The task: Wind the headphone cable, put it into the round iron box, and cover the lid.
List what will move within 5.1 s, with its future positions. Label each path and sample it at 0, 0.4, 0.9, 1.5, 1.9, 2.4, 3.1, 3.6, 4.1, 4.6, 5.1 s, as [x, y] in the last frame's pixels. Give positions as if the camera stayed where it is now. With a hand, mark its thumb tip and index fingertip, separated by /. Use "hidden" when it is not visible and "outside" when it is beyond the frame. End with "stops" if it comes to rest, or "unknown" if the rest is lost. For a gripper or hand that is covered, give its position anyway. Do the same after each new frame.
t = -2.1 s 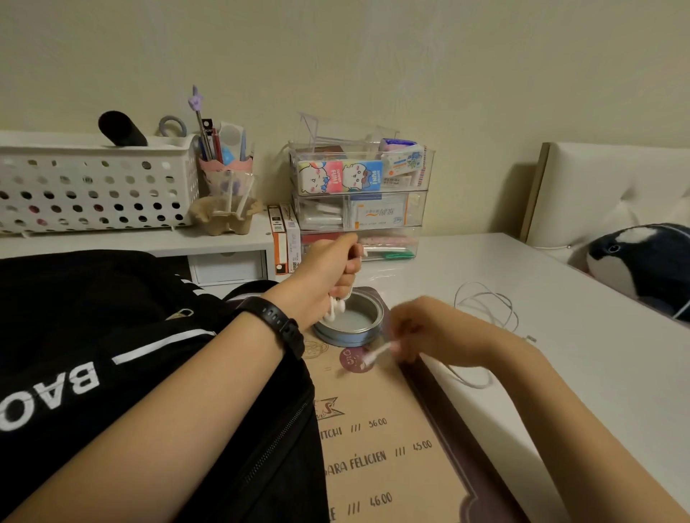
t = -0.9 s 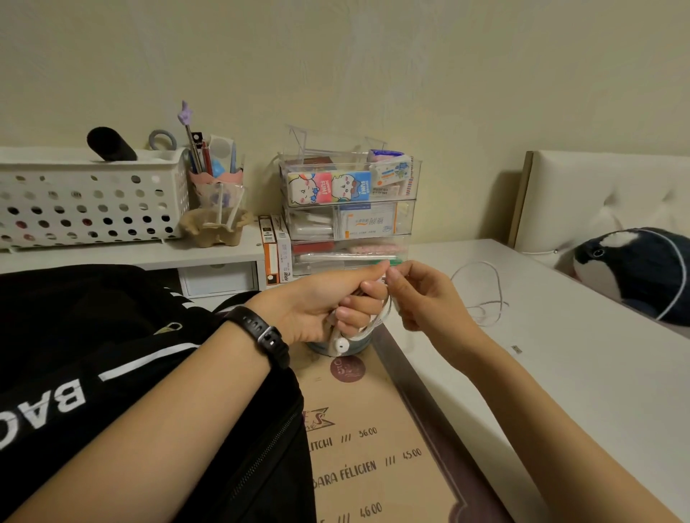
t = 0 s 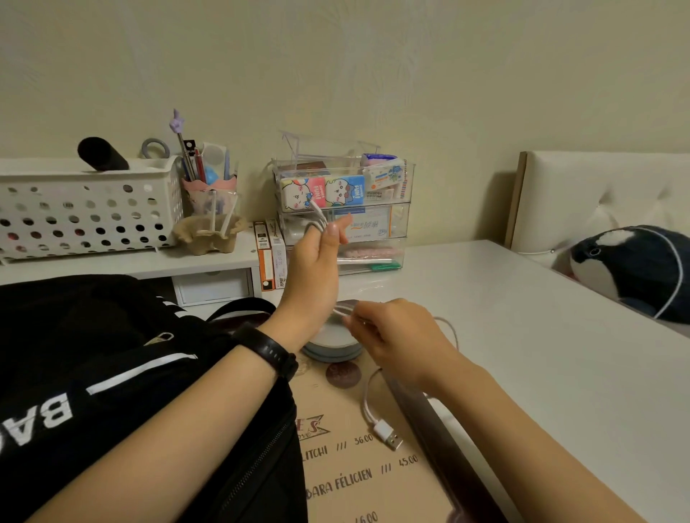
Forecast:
white earphones and cable bundle: [330, 270] [354, 311] [357, 289] [334, 278] [348, 281] [377, 287] [320, 267] [371, 300] [298, 225] [299, 241] [334, 242]
left hand: [332, 222]/[349, 245] [373, 274]/[364, 315] [372, 240]/[361, 262] [315, 223]/[334, 232] [359, 258]/[352, 285] [376, 236]/[367, 264] [303, 222]/[327, 233] [374, 248]/[386, 314] [264, 184]/[271, 211] [266, 189]/[281, 205] [352, 249]/[350, 269]
right hand: [342, 317]/[364, 332] [368, 294]/[400, 308] [387, 283]/[397, 313] [345, 310]/[366, 326] [367, 286]/[402, 309] [402, 259]/[401, 293] [353, 308]/[356, 312] [393, 251]/[396, 270] [434, 261]/[432, 275] [370, 324]/[372, 331] [382, 269]/[389, 281]

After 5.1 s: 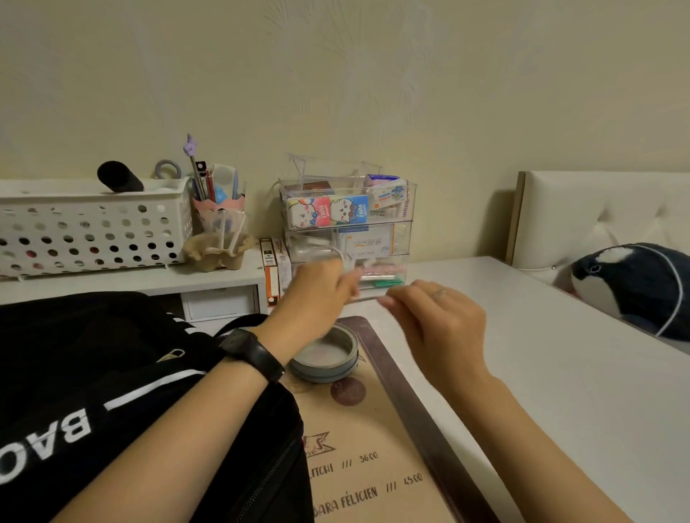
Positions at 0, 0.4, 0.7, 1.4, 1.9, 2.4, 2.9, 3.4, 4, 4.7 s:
white earphones and cable bundle: [340, 261] [343, 297] [340, 293] [337, 266] [385, 318] [370, 349] [370, 334] [398, 320] [409, 323] [375, 388]
round blue metal tin base: [326, 355] [326, 355] [326, 355] [326, 355] [326, 355] [326, 355] [326, 355] [326, 355] [341, 355] [334, 275]
left hand: [357, 268]/[355, 287] [342, 253]/[354, 271] [334, 249]/[348, 265] [354, 259]/[370, 282] [380, 258]/[387, 320] [387, 305]/[365, 324] [368, 286]/[367, 308] [370, 290]/[373, 311] [306, 321]/[298, 315] [303, 280]/[305, 286]
right hand: [387, 289]/[393, 300] [398, 288]/[400, 297] [365, 316]/[370, 328] [384, 298]/[384, 309] [407, 277]/[392, 290] [379, 288]/[348, 331] [374, 293]/[358, 321] [410, 289]/[388, 301] [418, 292]/[399, 307] [348, 354]/[343, 381]

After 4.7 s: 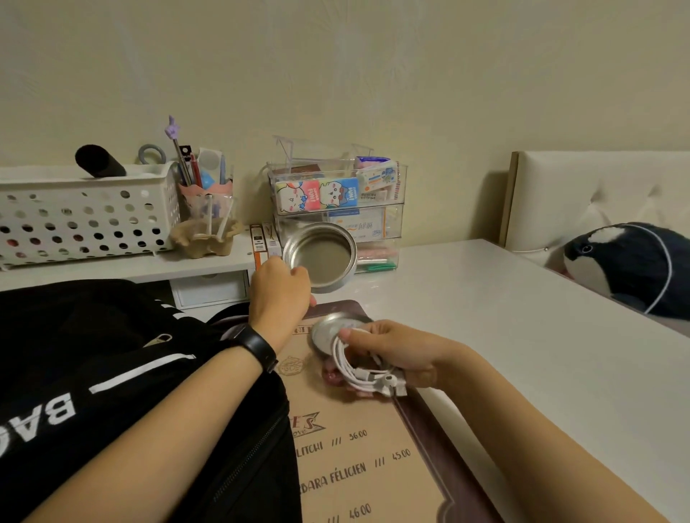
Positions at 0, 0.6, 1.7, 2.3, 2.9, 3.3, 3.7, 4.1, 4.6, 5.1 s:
white earphones and cable bundle: [364, 369] [405, 302] [360, 361] [371, 360] [376, 365] [375, 362] stops
round blue metal tin base: [320, 257] [378, 360] [371, 368] stops
round blue cartoon tin lid: [337, 331] [337, 331] [337, 331] [337, 331] [337, 331] [337, 331] [337, 331] [337, 331] [358, 310] [416, 295]
left hand: [291, 264]/[294, 270] [348, 346]/[345, 356] [363, 331]/[360, 339] [352, 340]/[355, 329] [391, 353]/[370, 354] [380, 355]/[367, 358] [368, 359]/[368, 354] [375, 360]/[385, 320] [374, 361]/[387, 339] [378, 359]/[387, 340]
right hand: [338, 336]/[334, 363] [411, 278]/[400, 294] [362, 335]/[353, 303] [374, 345]/[380, 343] [384, 344]/[380, 344] [375, 345]/[375, 345] [377, 363]/[376, 345] [376, 362]/[374, 346] [387, 337]/[375, 321] [451, 276]/[435, 287]

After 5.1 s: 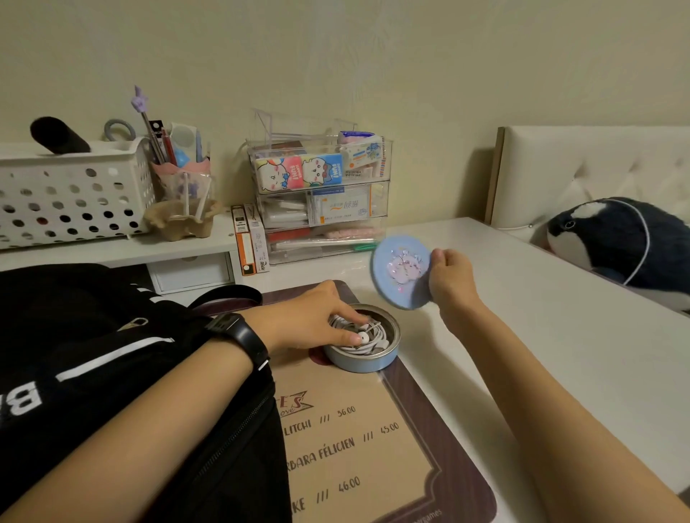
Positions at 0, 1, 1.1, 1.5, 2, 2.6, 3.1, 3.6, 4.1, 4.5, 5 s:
round blue metal tin base: [362, 341] [359, 353] [358, 353] [357, 356] [348, 337] [349, 282] [338, 296] [375, 294] [337, 300] [345, 305] [346, 329]
round blue cartoon tin lid: [403, 272] [359, 332] [357, 336] [356, 342] [350, 326] [349, 267] [337, 291] [377, 289] [336, 296] [344, 302] [346, 313]
left hand: [365, 337]/[374, 318] [347, 303]/[342, 321] [348, 311]/[339, 326] [339, 316]/[334, 320] [347, 298]/[349, 306] [343, 270]/[335, 269] [322, 237]/[307, 283] [377, 305]/[370, 297] [326, 246]/[325, 284] [332, 249]/[321, 294] [316, 264]/[329, 267]
right hand: [437, 253]/[422, 264] [341, 302]/[356, 312] [340, 302]/[352, 317] [335, 302]/[352, 302] [325, 347]/[332, 295] [343, 282]/[361, 260] [356, 265]/[348, 290] [421, 251]/[402, 287] [354, 267]/[353, 302] [361, 264]/[361, 304] [358, 301]/[363, 286]

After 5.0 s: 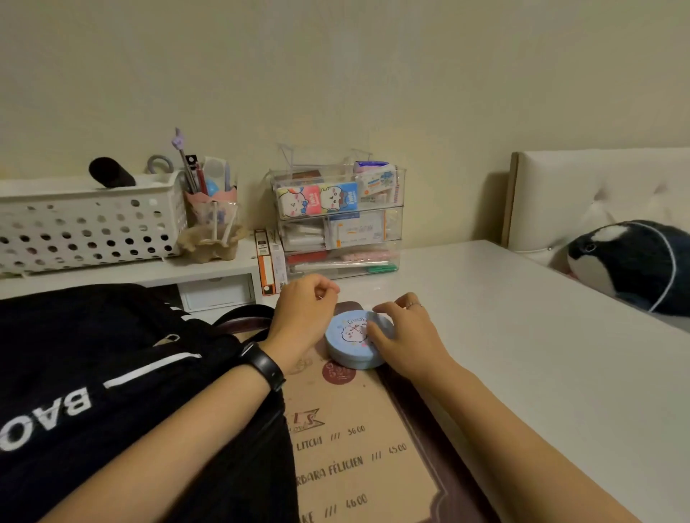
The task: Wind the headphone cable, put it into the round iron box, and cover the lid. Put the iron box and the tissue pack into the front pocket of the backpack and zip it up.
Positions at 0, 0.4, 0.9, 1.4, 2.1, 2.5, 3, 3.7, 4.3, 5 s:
black backpack with white lettering: [129, 404] [129, 404] [75, 465] [83, 457] [61, 504] [61, 503] [74, 477] [37, 511] [43, 499] [23, 499]
left hand: [330, 286]/[342, 290] [296, 307]/[272, 319] [101, 364]/[116, 320] [102, 364]/[108, 323] [75, 374]/[65, 383] [90, 370]/[80, 365] [39, 369]/[22, 385] outside outside outside
right hand: [370, 322]/[375, 307] [306, 348]/[287, 328] [153, 341]/[156, 336] [135, 340]/[173, 351] [15, 371]/[1, 360] outside [113, 380]/[123, 351] outside [71, 336]/[54, 322] [322, 369]/[338, 319]

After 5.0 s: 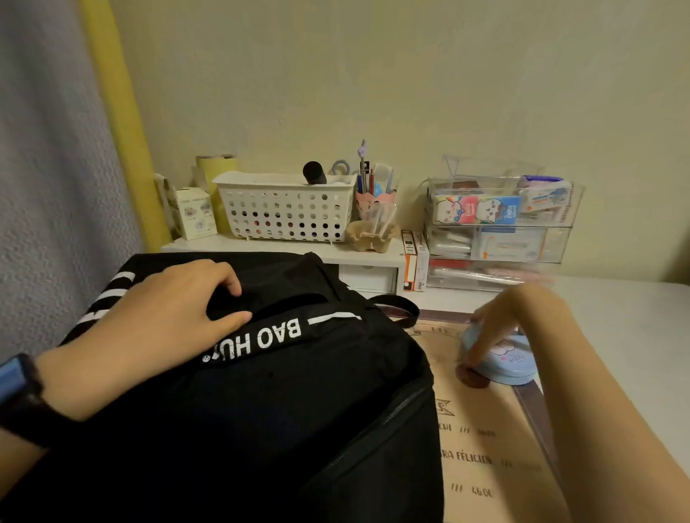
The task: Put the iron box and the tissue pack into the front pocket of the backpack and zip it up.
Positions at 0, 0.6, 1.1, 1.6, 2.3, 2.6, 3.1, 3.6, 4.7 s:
round blue metal tin base: [500, 361] [277, 251] [235, 315] [205, 312] [192, 318] [186, 320] hidden hidden hidden
round blue cartoon tin lid: [501, 349] [296, 249] [238, 301] [207, 304] [195, 311] [190, 314] hidden hidden hidden
black backpack with white lettering: [243, 383] [242, 383] [235, 389] [232, 389] [224, 388] [221, 391] [242, 382] [284, 329] [280, 306]
left hand: [255, 314]/[246, 294] [217, 296]/[212, 289] [205, 281]/[204, 281] [208, 280]/[201, 281] [209, 278]/[195, 293] [209, 285]/[203, 292] [302, 254]/[294, 265] [369, 261]/[367, 276] [373, 259]/[367, 276]
right hand: [459, 367]/[476, 328] [275, 296]/[291, 224] [243, 318]/[259, 299] [253, 333]/[247, 316] [211, 309]/[228, 308] [200, 312]/[217, 319] [314, 264]/[302, 272] [549, 185]/[548, 182] [507, 202]/[530, 202]

